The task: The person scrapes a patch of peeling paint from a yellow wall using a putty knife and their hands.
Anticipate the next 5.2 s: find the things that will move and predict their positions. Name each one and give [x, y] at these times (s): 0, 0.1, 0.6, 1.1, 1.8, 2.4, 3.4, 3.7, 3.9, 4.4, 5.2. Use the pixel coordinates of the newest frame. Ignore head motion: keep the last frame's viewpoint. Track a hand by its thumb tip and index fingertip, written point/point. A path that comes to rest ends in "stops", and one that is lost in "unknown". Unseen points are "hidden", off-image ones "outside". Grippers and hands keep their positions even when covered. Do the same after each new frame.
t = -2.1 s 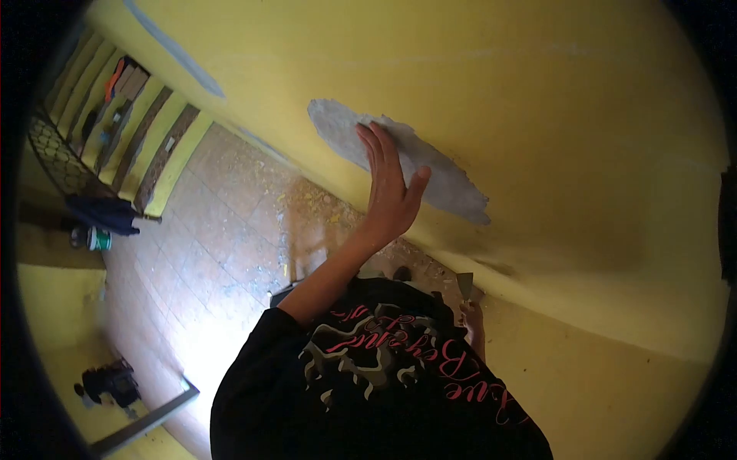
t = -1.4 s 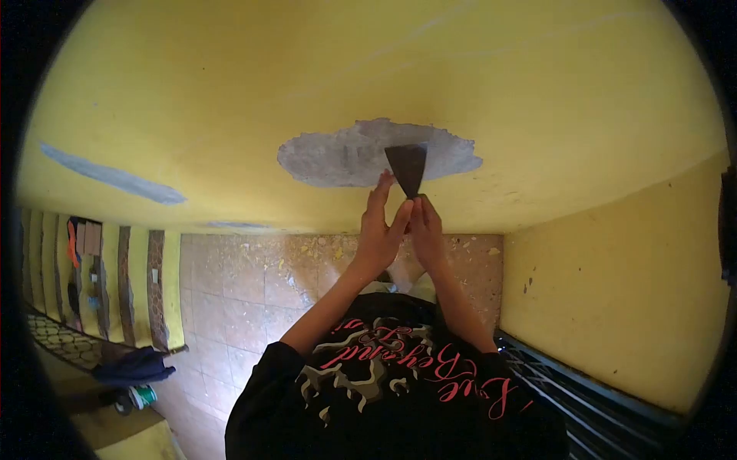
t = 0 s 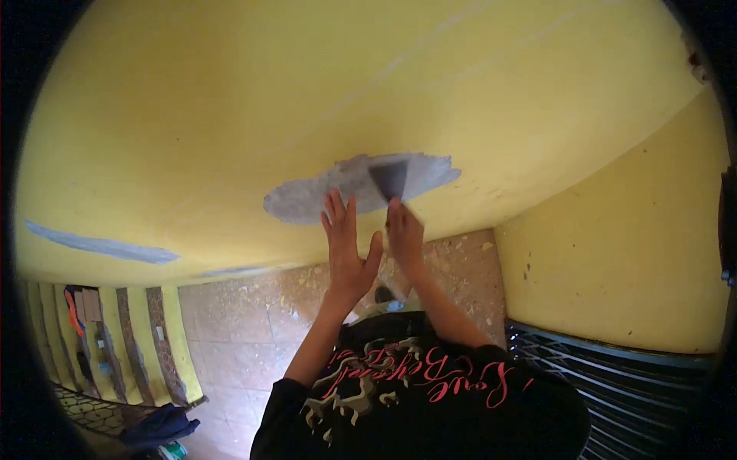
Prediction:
metal putty knife with wooden handle: [391, 191] [387, 199] [377, 198] [386, 196] [397, 182] [415, 184] [435, 184] [426, 181] [427, 180] [422, 184] [426, 179]
left hand: [377, 231]/[350, 194] [373, 234]/[346, 197] [377, 229]/[345, 191] [410, 230]/[371, 189] [433, 210]/[380, 178] [444, 217]/[398, 181] [463, 217]/[413, 179] [463, 214]/[413, 175] [462, 213]/[411, 176] [459, 215]/[407, 178] [459, 211]/[415, 172]
right hand: [394, 201]/[392, 220] [391, 206]/[391, 225] [386, 207]/[391, 219] [401, 215]/[398, 214] [411, 188]/[419, 203] [437, 189]/[442, 197] [459, 191]/[454, 195] [459, 194]/[454, 196] [459, 191]/[453, 193] [455, 192]/[450, 195] [455, 188]/[445, 200]

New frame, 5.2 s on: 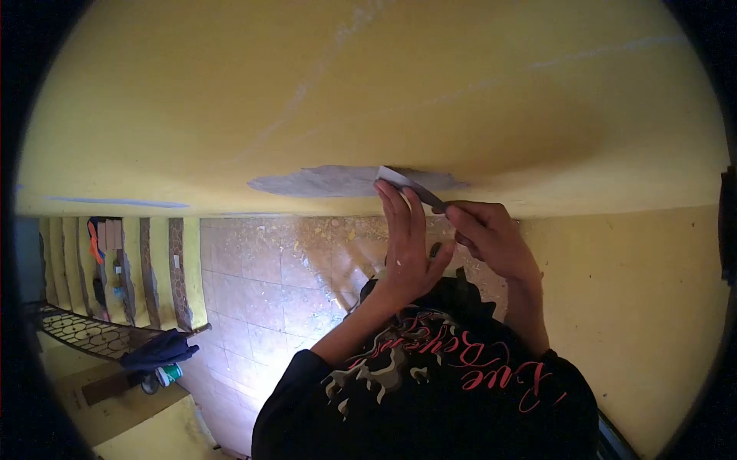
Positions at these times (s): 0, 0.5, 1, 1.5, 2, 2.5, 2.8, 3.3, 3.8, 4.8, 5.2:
metal putty knife with wooden handle: [424, 195] [418, 199] [418, 200] [415, 199] [412, 198] [416, 199] [426, 202] [427, 204] [422, 204] [409, 201] [411, 201]
right hand: [454, 215]/[443, 220] [451, 212]/[437, 213] [449, 215]/[434, 217] [449, 213]/[433, 216] [445, 210]/[430, 216] [448, 213]/[431, 218] [446, 214]/[429, 220] [442, 215]/[423, 221] [439, 216]/[421, 221] [430, 216]/[414, 225] [429, 213]/[414, 220]

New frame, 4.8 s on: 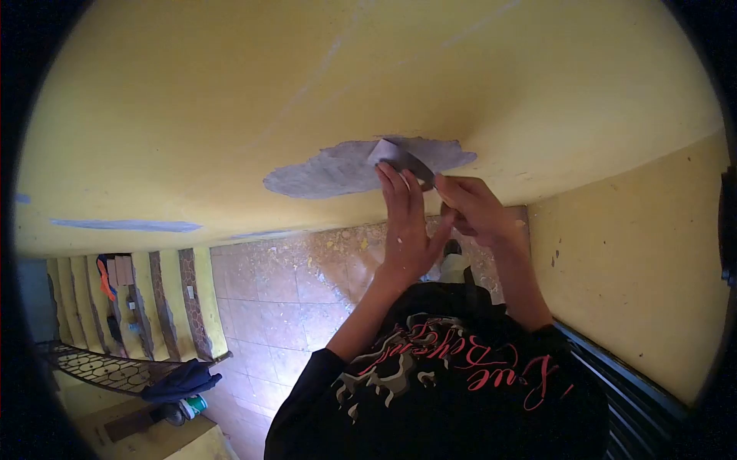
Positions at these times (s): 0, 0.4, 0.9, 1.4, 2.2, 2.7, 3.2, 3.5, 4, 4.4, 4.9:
metal putty knife with wooden handle: [420, 172] [422, 172] [432, 171] [425, 172] [404, 166] [393, 162] [386, 162] [397, 167] [391, 170] [384, 169] [439, 201]
left hand: [451, 216]/[409, 169] [445, 219]/[405, 172] [452, 220]/[414, 173] [446, 220]/[407, 173] [447, 217]/[401, 168] [447, 214]/[398, 166] [444, 214]/[390, 169] [444, 224]/[398, 174] [435, 225]/[392, 176] [430, 228]/[391, 180] [405, 244]/[390, 202]
right hand: [443, 182]/[428, 197] [441, 180]/[428, 193] [449, 176]/[434, 189] [441, 178]/[425, 188] [433, 175]/[419, 191] [427, 172]/[415, 185] [417, 169]/[408, 185] [425, 177]/[417, 195] [418, 178]/[407, 194] [411, 176]/[402, 196] [461, 218]/[443, 228]

